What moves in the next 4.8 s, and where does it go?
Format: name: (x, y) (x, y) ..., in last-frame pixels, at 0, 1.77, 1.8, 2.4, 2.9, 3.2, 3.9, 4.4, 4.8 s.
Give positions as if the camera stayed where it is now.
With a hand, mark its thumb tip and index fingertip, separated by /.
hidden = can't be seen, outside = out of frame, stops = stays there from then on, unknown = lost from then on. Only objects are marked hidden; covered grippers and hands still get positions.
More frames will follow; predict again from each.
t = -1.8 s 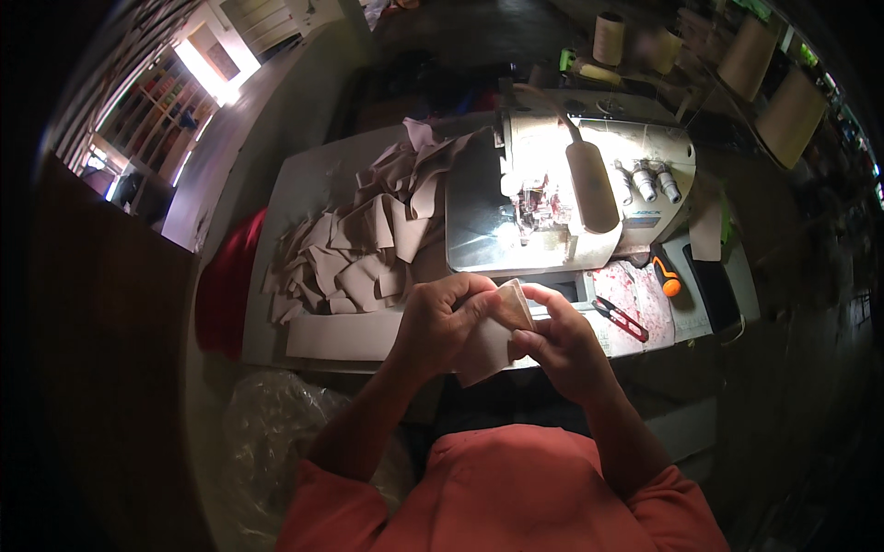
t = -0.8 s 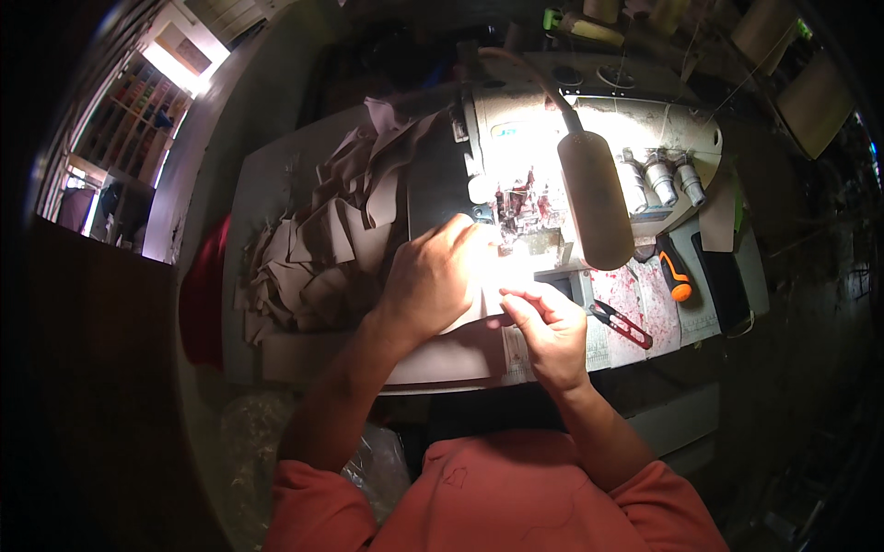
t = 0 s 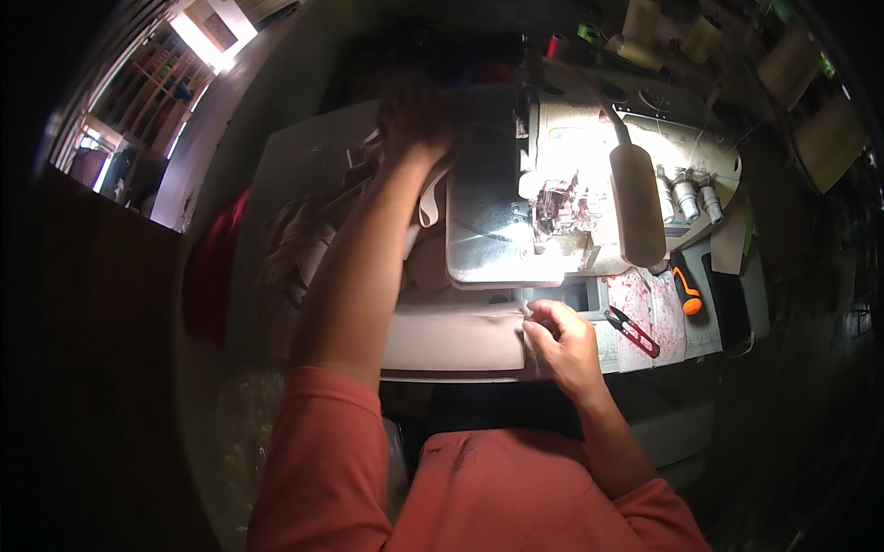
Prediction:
beige fabric strip: (434, 186) (417, 171) stops
beige fabric strip: (421, 337) (368, 346) (369, 342) (423, 340) (482, 350) (484, 352) (493, 308) (500, 298) (496, 277)
left hand: (441, 111)/(430, 105) (468, 359)/(469, 342) (472, 390)/(470, 366) (486, 377)/(477, 326) (496, 333)/(491, 329) (508, 320)/(489, 318) (525, 278)/(501, 269) (501, 279)/(509, 265) (505, 251)/(510, 238)
right hand: (529, 325)/(531, 309) (481, 350)/(483, 333) (474, 343)/(478, 328) (509, 334)/(491, 334) (505, 375)/(500, 335) (510, 367)/(507, 312) (529, 320)/(539, 272) (524, 318)/(525, 291) (528, 295)/(520, 276)

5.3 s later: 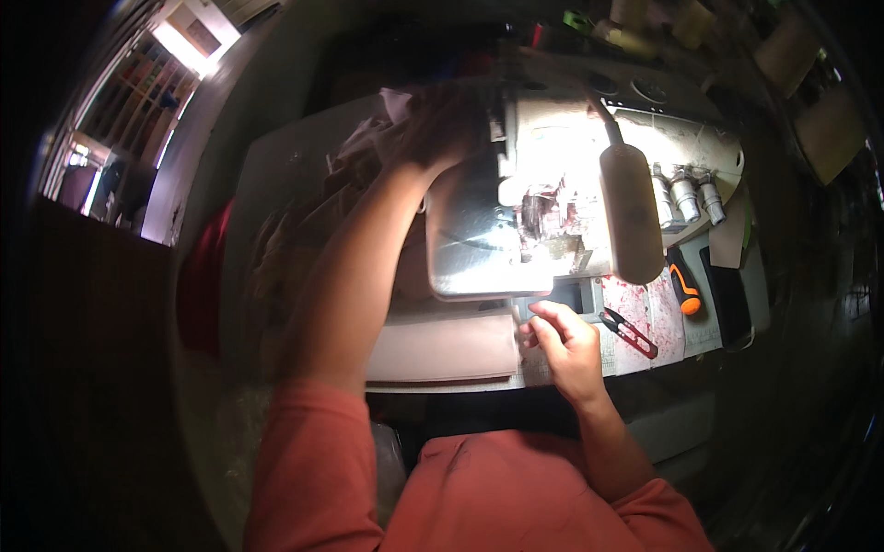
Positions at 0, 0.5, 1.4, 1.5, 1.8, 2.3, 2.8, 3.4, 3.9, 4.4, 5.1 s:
beige fabric strip: (442, 145) (406, 160) (406, 160) (406, 160) (406, 160) (406, 160) (406, 160) hidden hidden hidden hidden
beige fabric strip: (407, 348) (383, 348) (430, 355) (472, 364) (478, 360) (495, 301) (493, 284) (442, 151) (425, 143) stops
beige fabric strip: hidden hidden (345, 372) (345, 372) (345, 372) (345, 372) (345, 372) (345, 372) (379, 360) (367, 366) (349, 359)
left hand: (482, 132)/(477, 108) (424, 358)/(426, 350) (508, 401)/(469, 318) (490, 378)/(482, 303) (488, 339)/(485, 330) (512, 277)/(511, 261) (500, 253)/(507, 244) (477, 190)/(488, 170) (402, 254)/(401, 240) (499, 337)/(495, 331) (246, 350)/(253, 328)
right hand: (536, 322)/(533, 311) (515, 335)/(518, 329) (497, 363)/(489, 354) (499, 369)/(492, 352) (508, 369)/(504, 342) (522, 315)/(528, 290) (526, 303)/(517, 284) (546, 319)/(539, 306) (509, 329)/(520, 328) (533, 333)/(540, 317) (504, 340)/(492, 340)

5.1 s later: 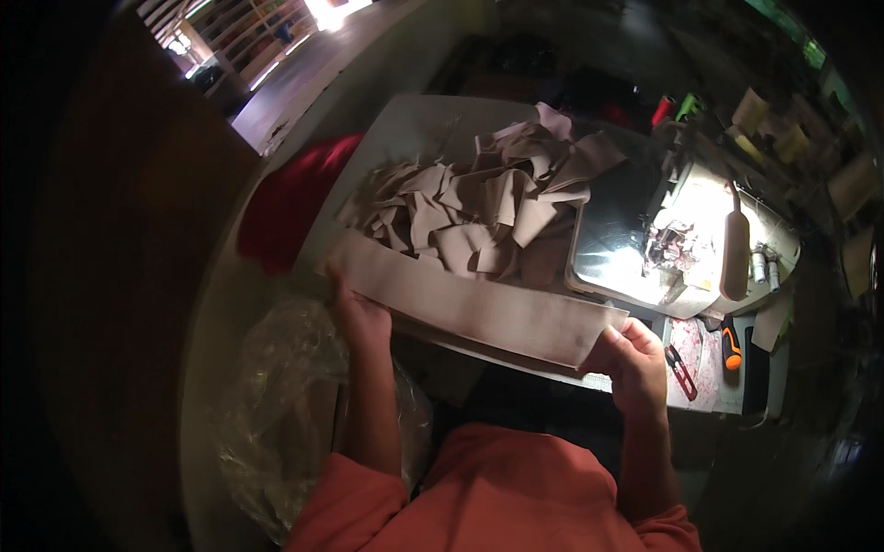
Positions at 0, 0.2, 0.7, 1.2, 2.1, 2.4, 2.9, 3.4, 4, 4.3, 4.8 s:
beige fabric strip: (470, 309) (521, 323) (593, 355) (592, 352) (604, 295) (610, 285) (585, 170) (576, 167) stops
beige fabric strip: (449, 339) (449, 339) (449, 339) (449, 339) (449, 339) (449, 339) (449, 339) (449, 339) (491, 317) (488, 317) (478, 315)
left hand: (341, 271)/(353, 256) (536, 349)/(545, 307) (603, 332)/(598, 326) (606, 322)/(587, 320) (612, 274)/(617, 267) (617, 276)/(624, 268) (617, 179)/(625, 173) (583, 332)/(577, 318) (586, 326)/(580, 323) (585, 324)/(584, 321) (546, 345)/(550, 340)
right hand: (609, 332)/(596, 330) (608, 327)/(590, 329) (603, 368)/(600, 339) (602, 364)/(604, 331) (616, 320)/(614, 304) (621, 312)/(619, 294) (613, 337)/(614, 328) (609, 339)/(617, 327) (620, 351)/(624, 342) (596, 340)/(604, 336) (586, 323)/(592, 315)

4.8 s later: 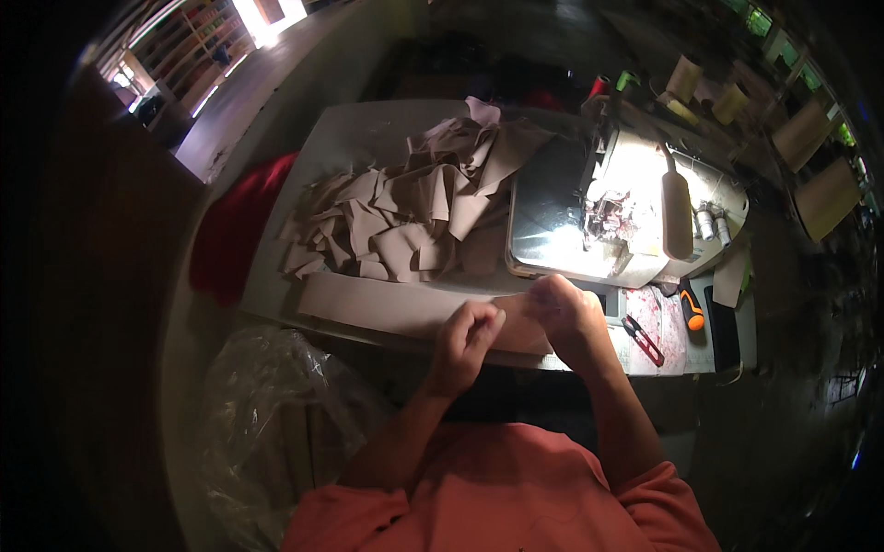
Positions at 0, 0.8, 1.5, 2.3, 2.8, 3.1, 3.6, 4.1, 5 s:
beige fabric strip: (421, 312) (485, 324) (545, 319) (537, 278) (513, 163) (509, 140) (513, 150) stops
beige fabric strip: hidden (461, 317) (461, 317) (461, 317) (461, 317) (461, 317) (420, 311) (422, 312) (559, 314)
left hand: (498, 333)/(501, 328) (548, 369)/(533, 295) (554, 283)/(543, 286) (557, 245)/(562, 236) (533, 188)/(547, 174) (531, 147)/(545, 133) (516, 328)/(516, 316) (338, 285)/(342, 263) (562, 277)/(553, 282)
right hand: (533, 305)/(538, 296) (546, 317)/(531, 314) (566, 329)/(562, 321) (570, 287)/(564, 270) (580, 314)/(575, 306) (548, 315)/(558, 312) (541, 332)/(545, 325) (556, 310)/(539, 310) (569, 327)/(566, 319)

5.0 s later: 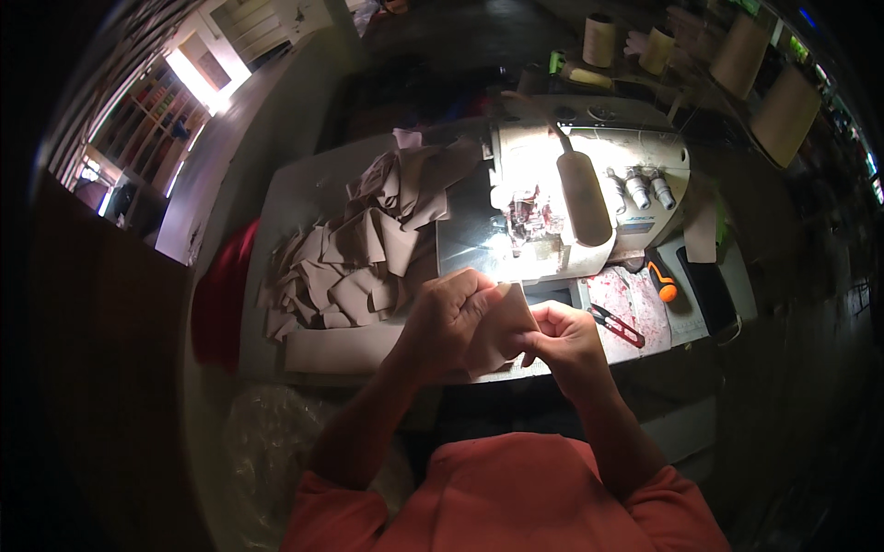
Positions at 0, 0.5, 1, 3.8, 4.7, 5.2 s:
beige fabric strip: (497, 328) (503, 306) (488, 282) (436, 175) stops
beige fabric strip: (370, 351) (370, 351) (370, 351) (434, 351) (484, 330) (491, 287)
left hand: (493, 291)/(488, 297) (496, 285)/(506, 274) (485, 251)/(487, 239) (401, 367)/(387, 336) (498, 280)/(489, 277) (496, 260)/(501, 251)
right hand: (514, 337)/(512, 329) (516, 318)/(521, 304) (515, 295)/(508, 280) (491, 325)/(481, 334) (509, 320)/(510, 304) (516, 303)/(506, 290)

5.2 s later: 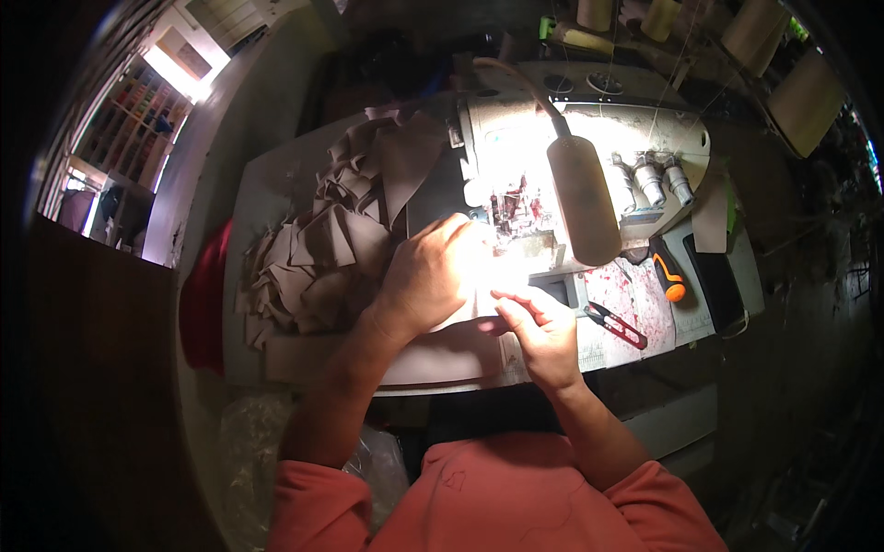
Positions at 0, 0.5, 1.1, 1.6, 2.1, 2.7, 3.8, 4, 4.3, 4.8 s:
beige fabric strip: (472, 293) (463, 258) (355, 166) (351, 182) stops
beige fabric strip: (414, 362) (414, 362) (414, 362) (378, 360) (460, 355) (469, 360) (478, 283) (464, 260) (401, 162) (390, 199)
left hand: (477, 260)/(483, 249) (463, 260)/(468, 242) (351, 184)/(348, 168) (330, 371)/(357, 339) (491, 389)/(470, 330) (471, 347)/(465, 340) (480, 269)/(481, 253) (467, 266)/(475, 248) (453, 170)/(455, 152) (443, 329)/(440, 316)
right hand: (502, 309)/(492, 292) (507, 306)/(498, 290) (497, 326)/(505, 323) (495, 353)/(489, 327) (499, 341)/(484, 346) (487, 373)/(482, 360) (505, 299)/(498, 280) (508, 302)/(500, 285) (532, 329)/(525, 317) (482, 327)/(491, 324)

